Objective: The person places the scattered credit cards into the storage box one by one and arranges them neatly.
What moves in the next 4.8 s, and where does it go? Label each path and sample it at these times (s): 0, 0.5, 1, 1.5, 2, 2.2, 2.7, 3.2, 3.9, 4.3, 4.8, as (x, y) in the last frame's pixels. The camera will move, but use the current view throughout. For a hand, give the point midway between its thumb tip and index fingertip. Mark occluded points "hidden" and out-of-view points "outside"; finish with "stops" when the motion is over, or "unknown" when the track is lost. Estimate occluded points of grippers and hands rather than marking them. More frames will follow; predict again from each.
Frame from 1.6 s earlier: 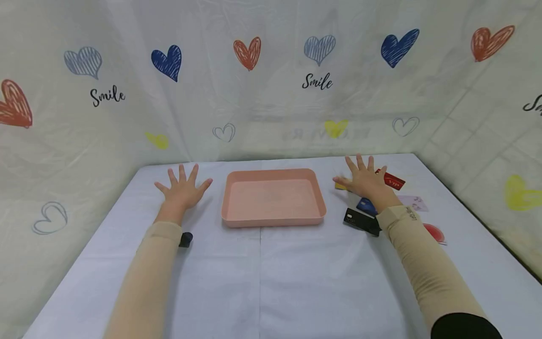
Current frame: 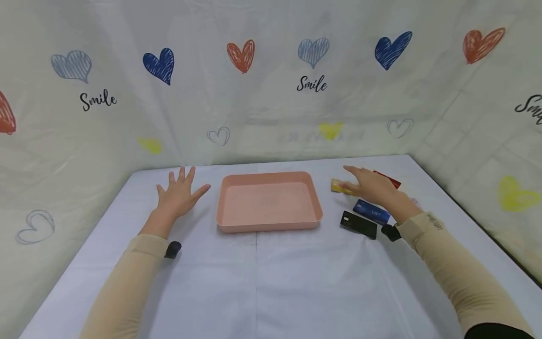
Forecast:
yellow credit card: (343, 187) (343, 187) (343, 187) (343, 187) (343, 187) (344, 186) (345, 186) (345, 187) (342, 184) (339, 184) (333, 183)
left hand: (207, 177) (217, 183) (227, 193) (231, 200) (233, 203) unknown
right hand: (349, 177) (351, 183) (354, 186) (358, 185) (361, 189) (361, 189) (361, 189) (362, 190) (359, 187) (357, 188) (351, 185)

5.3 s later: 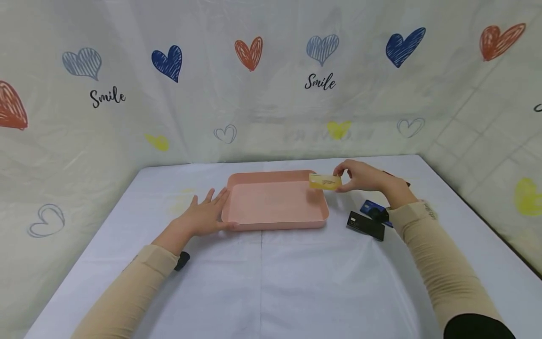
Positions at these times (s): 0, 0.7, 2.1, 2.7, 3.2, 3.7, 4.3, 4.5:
yellow credit card: (325, 183) (311, 178) (280, 179) (265, 181) (257, 187) (250, 187) stops
right hand: (343, 185) (329, 180) (296, 180) (282, 182) (273, 186) (265, 186) (262, 188) (260, 189)

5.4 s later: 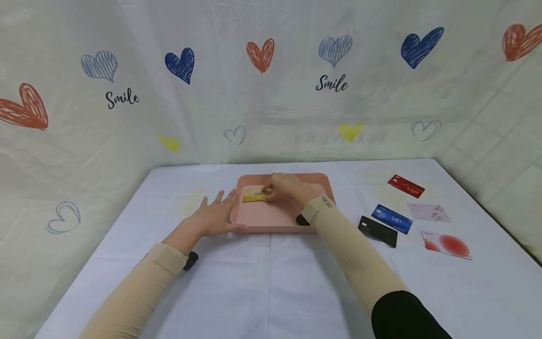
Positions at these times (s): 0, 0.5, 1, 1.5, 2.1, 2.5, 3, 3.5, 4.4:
right hand: (271, 196) (271, 196) (271, 195) (277, 189) (278, 183) (285, 182) (300, 188) (320, 192) (353, 202)

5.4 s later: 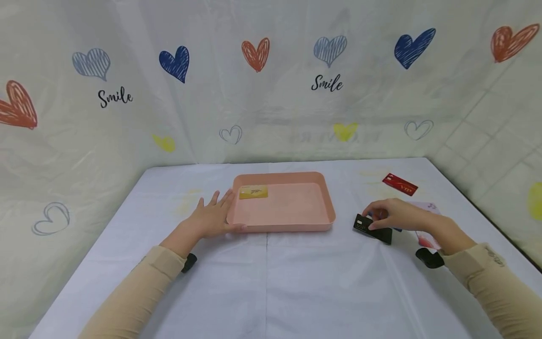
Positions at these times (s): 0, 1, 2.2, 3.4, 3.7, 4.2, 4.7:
black credit card: (373, 229) (372, 228) (373, 228) (369, 212) (369, 203) (358, 197) (342, 196)
right hand: (373, 224) (388, 234) (388, 226) (385, 206) (387, 196) (379, 191) (362, 189)

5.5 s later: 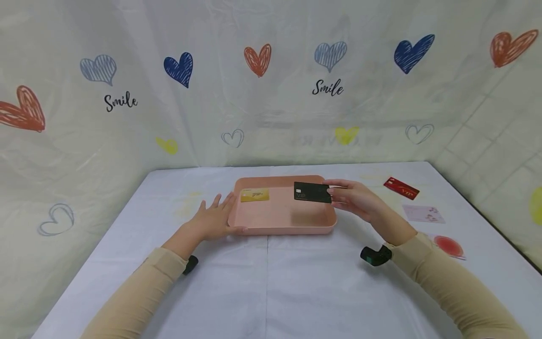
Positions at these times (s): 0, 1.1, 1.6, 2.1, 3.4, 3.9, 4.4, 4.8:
black credit card: (313, 192) (280, 199) (269, 201) (260, 203) (253, 206) stops
right hand: (333, 187) (299, 193) (289, 194) (280, 196) (269, 197) (270, 200) (269, 205) (270, 206)

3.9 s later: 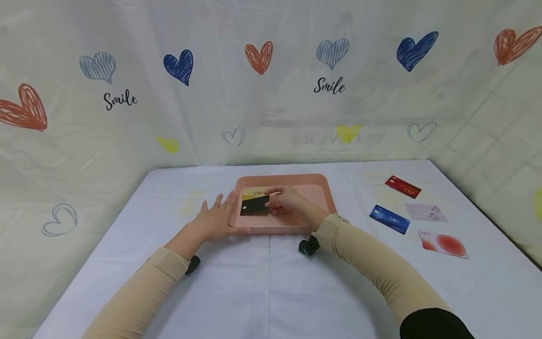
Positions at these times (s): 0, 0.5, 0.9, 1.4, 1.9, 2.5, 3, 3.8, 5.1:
right hand: (272, 199) (271, 204) (272, 205) (272, 207) (273, 207) (273, 207) (272, 206) (284, 203) (331, 185)

